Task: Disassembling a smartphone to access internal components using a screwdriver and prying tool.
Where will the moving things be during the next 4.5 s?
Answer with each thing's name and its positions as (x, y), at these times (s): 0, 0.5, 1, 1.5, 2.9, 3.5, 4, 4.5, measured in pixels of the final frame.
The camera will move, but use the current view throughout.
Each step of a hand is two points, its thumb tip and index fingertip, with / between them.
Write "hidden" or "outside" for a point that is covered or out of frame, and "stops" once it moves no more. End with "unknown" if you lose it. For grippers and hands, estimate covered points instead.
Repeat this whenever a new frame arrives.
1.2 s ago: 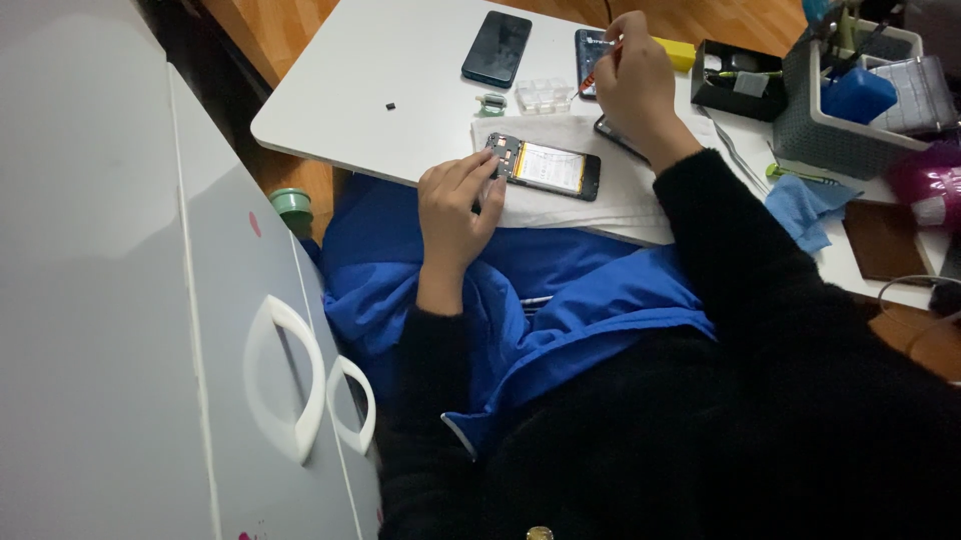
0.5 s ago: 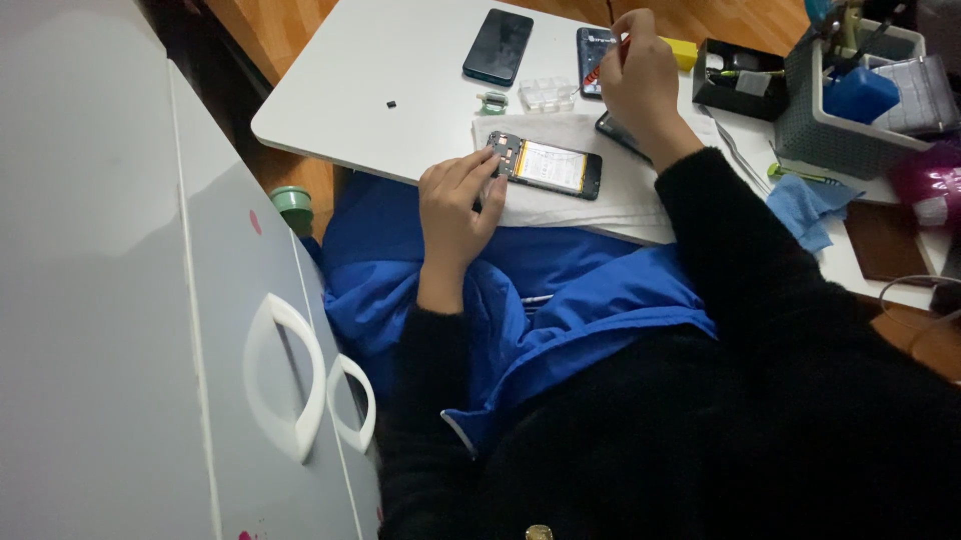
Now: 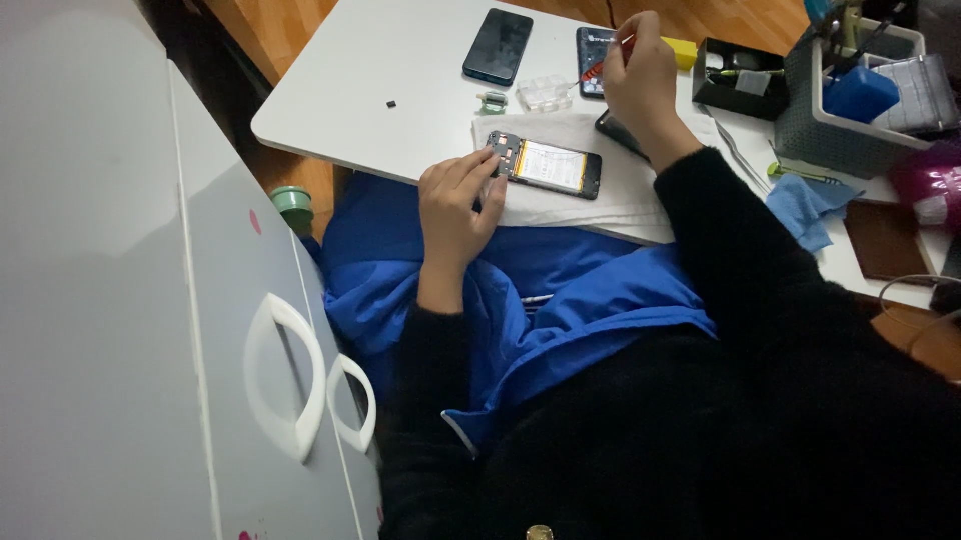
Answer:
right hand: (611, 47)/(616, 37) (624, 45)/(629, 43) (627, 46)/(632, 41) (629, 48)/(635, 43) (630, 50)/(635, 42) (629, 44)/(633, 37) (619, 47)/(623, 40) (616, 49)/(618, 41)

